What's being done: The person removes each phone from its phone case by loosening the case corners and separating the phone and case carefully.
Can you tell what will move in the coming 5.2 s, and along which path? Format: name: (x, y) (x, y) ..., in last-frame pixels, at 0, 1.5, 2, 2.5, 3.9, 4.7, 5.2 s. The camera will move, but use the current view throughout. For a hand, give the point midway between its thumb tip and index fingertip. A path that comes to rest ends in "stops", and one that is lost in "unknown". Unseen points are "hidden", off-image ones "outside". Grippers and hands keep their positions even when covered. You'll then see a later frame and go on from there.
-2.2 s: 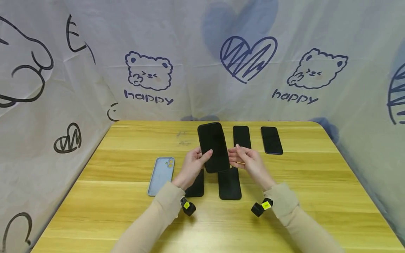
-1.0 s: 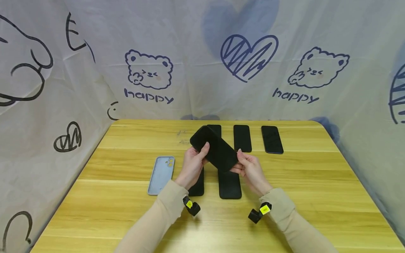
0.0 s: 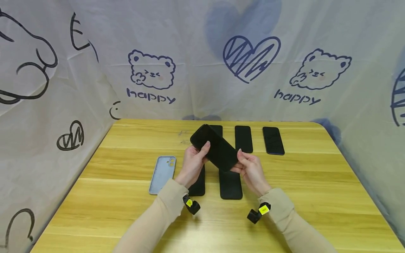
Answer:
black smartphone: (215, 148) (214, 150) (215, 150) (214, 150) (217, 148) (217, 148) (224, 147)
right hand: (232, 150) (230, 153) (227, 157) (224, 155) (233, 156) (229, 154) (228, 149)

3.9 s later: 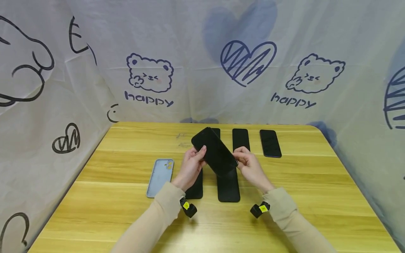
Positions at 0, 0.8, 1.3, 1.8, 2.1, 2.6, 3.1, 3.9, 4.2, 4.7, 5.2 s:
black smartphone: (215, 150) (215, 150) (221, 149) (224, 150) (225, 148) (245, 140) (279, 137) (283, 141) (282, 142) (286, 143) (298, 142)
black phone case: (214, 152) (213, 152) (212, 151) (213, 153) (215, 152) (225, 153) (249, 168) (261, 184) (260, 184) (261, 187) (260, 184)
left hand: (206, 145) (208, 142) (209, 143) (212, 144) (211, 143) (216, 144) (238, 155) (249, 169) (247, 170) (246, 173) (240, 168)
right hand: (231, 158) (227, 156) (226, 151) (225, 155) (227, 154) (245, 146) (274, 141) (279, 144) (279, 144) (283, 146) (292, 142)

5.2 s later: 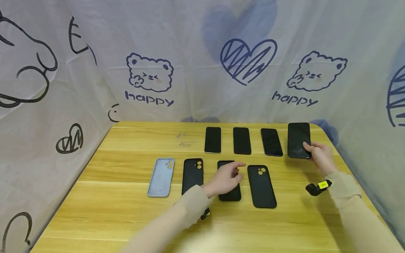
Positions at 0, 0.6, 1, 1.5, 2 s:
black smartphone: (299, 141) (292, 139) (254, 131) (198, 135) hidden
left hand: (241, 167) (194, 160) (178, 159) (164, 162) unknown
right hand: (293, 141) (292, 138) (255, 130) (203, 134) unknown

